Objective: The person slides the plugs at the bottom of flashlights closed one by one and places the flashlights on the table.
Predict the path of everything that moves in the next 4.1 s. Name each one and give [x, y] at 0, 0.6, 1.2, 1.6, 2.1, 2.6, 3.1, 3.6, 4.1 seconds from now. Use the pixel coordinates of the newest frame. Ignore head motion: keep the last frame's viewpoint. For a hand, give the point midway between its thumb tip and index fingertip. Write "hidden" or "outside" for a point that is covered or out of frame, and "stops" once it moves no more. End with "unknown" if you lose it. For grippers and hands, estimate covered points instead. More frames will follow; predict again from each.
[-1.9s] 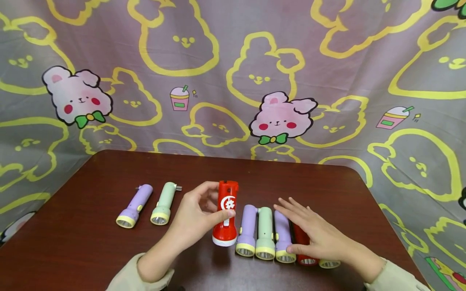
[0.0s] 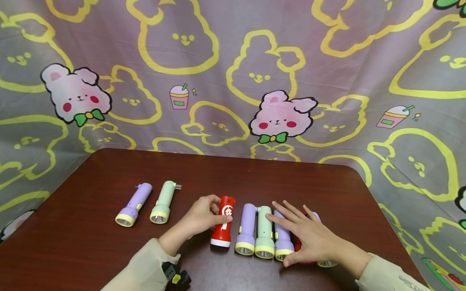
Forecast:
left hand: [227, 213] [232, 216] [232, 216] [226, 213] [196, 200] [167, 189] stops

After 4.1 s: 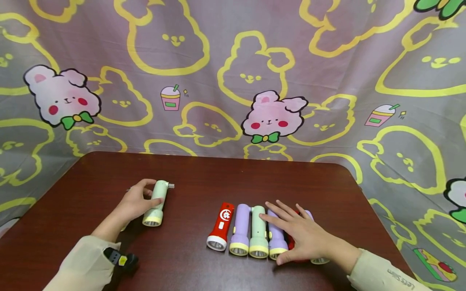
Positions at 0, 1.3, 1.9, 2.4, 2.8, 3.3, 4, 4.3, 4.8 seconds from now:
mint green flashlight: [157, 203] [160, 199] [176, 203] [195, 201] [211, 203] [225, 207] [232, 207] [234, 208] [236, 207]
left hand: [158, 191] [160, 187] [178, 190] [195, 189] [213, 190] [226, 194] [233, 194] stops

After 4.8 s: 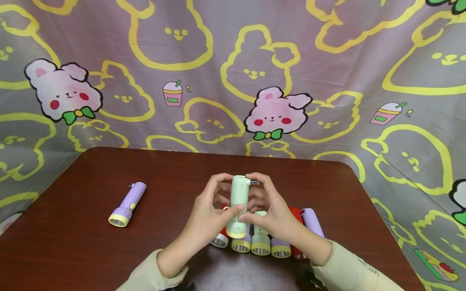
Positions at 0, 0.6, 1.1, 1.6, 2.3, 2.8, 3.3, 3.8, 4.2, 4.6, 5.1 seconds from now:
mint green flashlight: [238, 206] [239, 210] [239, 213] [239, 211] [242, 209] [238, 212] [222, 211] [211, 205] [202, 203] [196, 202] [194, 205]
left hand: [238, 193] [239, 198] [240, 201] [240, 198] [242, 196] [239, 199] [224, 197] [211, 193] [203, 191] [196, 190] [194, 192]
right hand: [243, 197] [241, 201] [240, 204] [240, 201] [243, 197] [253, 197] [274, 205] [272, 221] [268, 228] [266, 234] [265, 237]

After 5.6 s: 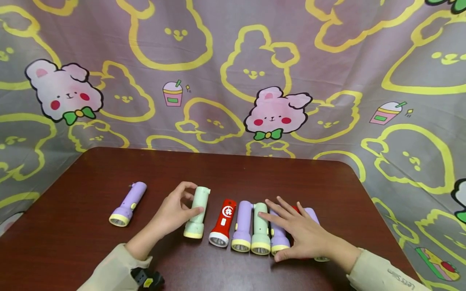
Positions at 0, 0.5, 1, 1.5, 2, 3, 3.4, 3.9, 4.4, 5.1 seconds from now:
mint green flashlight: [197, 213] [204, 216] [206, 219] stops
left hand: [198, 200] [206, 203] [208, 206] [209, 209] [205, 208] [154, 194] [136, 189] [127, 193] [133, 196] [136, 197]

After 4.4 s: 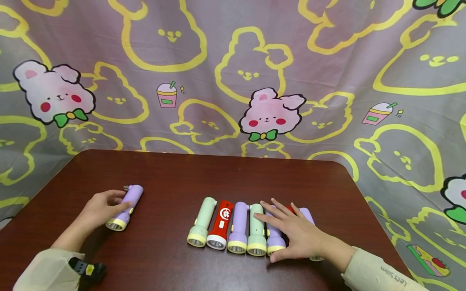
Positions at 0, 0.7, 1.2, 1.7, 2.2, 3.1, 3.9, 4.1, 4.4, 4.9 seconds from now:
lavender flashlight: [125, 208] [127, 209] [131, 203] [136, 199] [145, 197] [168, 197] [194, 200] [200, 201] [211, 200] [222, 200]
left hand: [127, 199] [130, 200] [132, 194] [138, 192] [147, 189] [170, 188] [195, 192] [201, 193] [212, 192] [222, 192]

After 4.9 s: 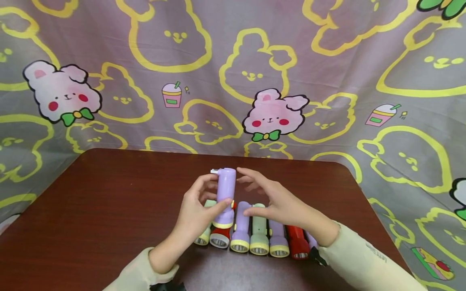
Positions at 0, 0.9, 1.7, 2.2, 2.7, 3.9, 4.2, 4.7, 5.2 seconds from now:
lavender flashlight: [226, 198] [230, 202] [232, 203] [233, 205] [228, 204] [194, 198] [191, 203] [187, 206] [189, 210]
left hand: [225, 191] [229, 194] [232, 195] [233, 195] [228, 195] [195, 188] [191, 193] [189, 197] [190, 201]
right hand: [240, 193] [228, 192] [231, 194] [234, 195] [231, 194] [198, 186] [196, 188] [193, 192] [194, 196]

